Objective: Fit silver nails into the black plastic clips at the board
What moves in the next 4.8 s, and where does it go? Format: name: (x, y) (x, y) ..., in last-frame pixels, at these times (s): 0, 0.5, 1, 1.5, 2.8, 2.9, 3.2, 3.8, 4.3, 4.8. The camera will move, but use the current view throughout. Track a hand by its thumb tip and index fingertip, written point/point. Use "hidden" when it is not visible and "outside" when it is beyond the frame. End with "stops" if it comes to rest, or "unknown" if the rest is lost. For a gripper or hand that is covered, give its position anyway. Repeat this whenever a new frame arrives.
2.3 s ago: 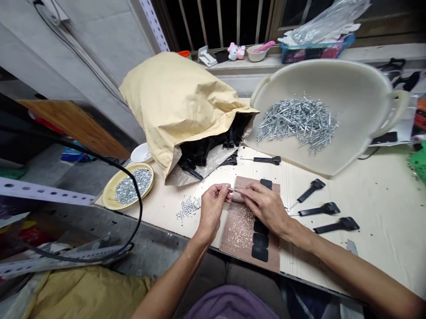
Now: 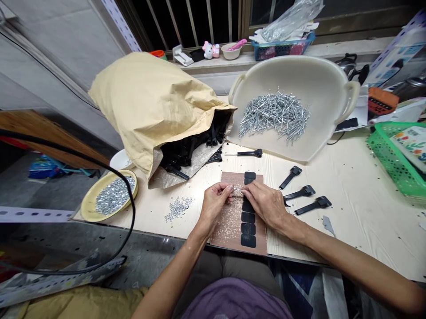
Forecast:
black plastic clip with silver nail: (261, 198) (263, 197) (265, 197) (266, 198) (274, 203) (274, 202) (275, 204) (280, 208) (282, 194) (276, 220)
left hand: (234, 186)/(234, 187) (237, 186)/(237, 187) (239, 186)/(239, 190) (242, 186)/(242, 191) (232, 189)/(236, 184) (246, 196)/(248, 193) (251, 201)/(252, 201) (251, 201)/(252, 202) (239, 201)/(237, 184) (236, 200)/(232, 183)
right hand: (245, 191)/(246, 192) (247, 191)/(247, 192) (249, 191)/(249, 192) (248, 190)/(249, 199) (256, 200)/(258, 205) (254, 200)/(258, 204) (257, 204)/(260, 196) (273, 208)/(264, 203) (277, 192)/(273, 195) (272, 205)/(265, 207)

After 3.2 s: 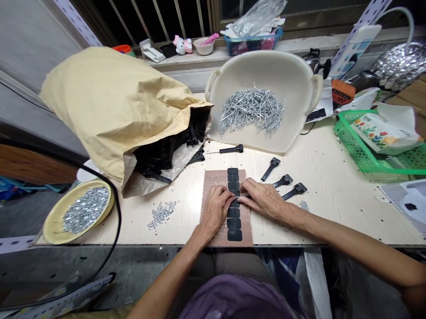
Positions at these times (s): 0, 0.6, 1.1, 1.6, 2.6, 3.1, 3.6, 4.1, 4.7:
black plastic clip with silver nail: (257, 197) (262, 201) (264, 186) (259, 212) (262, 186) (261, 192) (261, 195) (267, 201) (264, 198)
left hand: (234, 197)/(235, 198) (234, 197)/(235, 199) (222, 199)/(218, 183) (219, 198)/(213, 182) (216, 198)/(214, 183) (232, 185)/(237, 184) (235, 183)/(237, 181) (242, 200)/(243, 207) (240, 190)/(242, 195)
right hand: (240, 199)/(243, 192) (256, 201)/(247, 197) (259, 186)/(255, 188) (254, 199)/(248, 202) (250, 188)/(251, 188) (251, 188)/(252, 192) (251, 190)/(251, 192) (255, 200)/(258, 206) (255, 195)/(257, 196)

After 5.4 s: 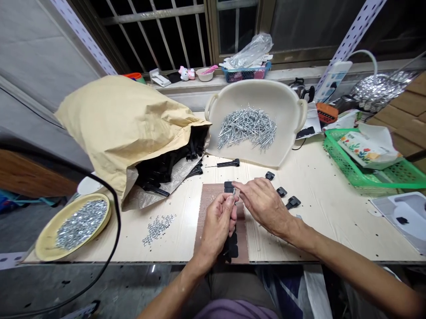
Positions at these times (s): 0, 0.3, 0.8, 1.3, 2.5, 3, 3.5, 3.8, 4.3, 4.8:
black plastic clip with silver nail: (230, 232) (226, 243) (223, 245) (215, 234) outside (178, 313) (176, 316) (179, 318) outside outside
left hand: (235, 198)/(238, 201) (238, 201)/(238, 208) (236, 203)/(233, 210) (230, 208)/(229, 214) (179, 274)/(186, 278) (176, 277)/(177, 284) unknown
right hand: (245, 195)/(235, 185) (241, 199)/(238, 201) (238, 205)/(237, 210) (232, 205)/(234, 211) (180, 287)/(181, 295) (172, 283)/(172, 284) (174, 280)/(172, 282) (178, 278)/(176, 280) (178, 284)/(184, 304) (194, 290)/(190, 297)

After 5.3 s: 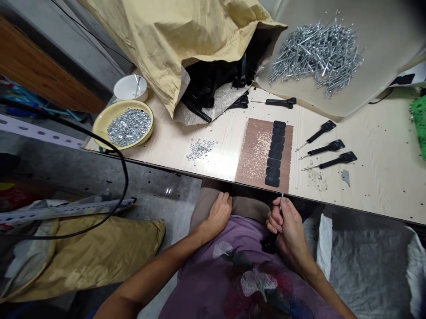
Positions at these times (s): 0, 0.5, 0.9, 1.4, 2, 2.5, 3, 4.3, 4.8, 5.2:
black plastic clip with silver nail: (275, 227) (285, 227) (292, 164) (287, 150) (291, 152) (288, 154) (286, 154) (308, 139) (311, 132) (308, 137)
left hand: (229, 205)/(233, 202) (236, 210)/(235, 215) (261, 144)/(261, 148) (258, 135)/(258, 137) (261, 132)/(257, 135) (262, 133)/(258, 133) (263, 134)/(259, 135) (258, 133)/(256, 130) unknown
right hand: (283, 200)/(275, 205) (286, 203)/(278, 203) (281, 158)/(269, 150) (273, 143)/(264, 140) (275, 143)/(265, 142) (271, 144)/(266, 145) (272, 142)/(266, 147) (296, 131)/(289, 135) stops

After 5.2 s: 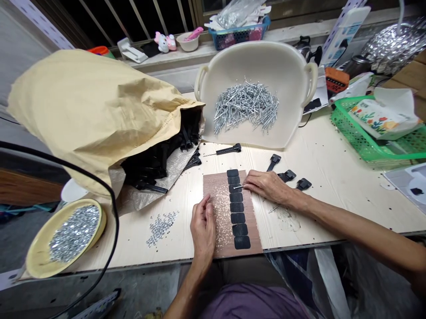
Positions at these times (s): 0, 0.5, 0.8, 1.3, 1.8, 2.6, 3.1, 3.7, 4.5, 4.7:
black plastic clip with silver nail: (261, 183) (263, 184) (266, 181) (265, 205) (261, 198) (264, 208) (266, 207) (270, 205) (267, 186) (266, 201)
left hand: (212, 207)/(209, 197) (214, 206)/(211, 197) (213, 205)/(212, 196) (214, 205)/(212, 196) (214, 205)/(211, 196) (213, 206)/(210, 196) (241, 217)/(242, 210) (240, 205)/(241, 207) (220, 215)/(219, 204) (221, 214)/(219, 201)
right hand: (246, 186)/(245, 186) (249, 185)/(249, 187) (253, 190)/(253, 195) (250, 193)/(250, 200) (245, 196)/(249, 200) (251, 206)/(256, 210) (249, 211)/(253, 211) (260, 207)/(260, 204) (256, 185)/(261, 187) (254, 195)/(262, 196)

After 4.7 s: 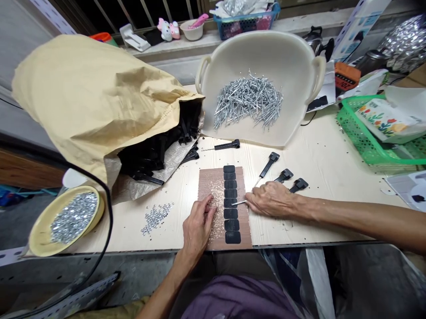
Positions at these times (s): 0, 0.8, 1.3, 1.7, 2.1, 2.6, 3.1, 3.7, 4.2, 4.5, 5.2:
black plastic clip with silver nail: (260, 198) (261, 187) (257, 198) (259, 203) (259, 182) (259, 217) (255, 218) (253, 240) (245, 251) (241, 284) (268, 299)
left hand: (214, 208)/(212, 195) (213, 208)/(211, 194) (209, 207)/(209, 193) (209, 207)/(209, 193) (208, 208)/(208, 192) (208, 208)/(208, 193) (219, 216)/(229, 209) (216, 217)/(217, 217) (224, 224)/(233, 217) (219, 240)/(229, 230) (271, 258)/(276, 253)
right hand: (248, 191)/(256, 193) (250, 195)/(261, 198) (244, 197)/(255, 197) (243, 202)/(256, 201) (242, 193)/(257, 195) (244, 217)/(257, 215) (243, 221)/(253, 230) (234, 220)/(230, 234) (234, 227)/(233, 245) (227, 258)/(223, 268) (268, 264)/(266, 282)

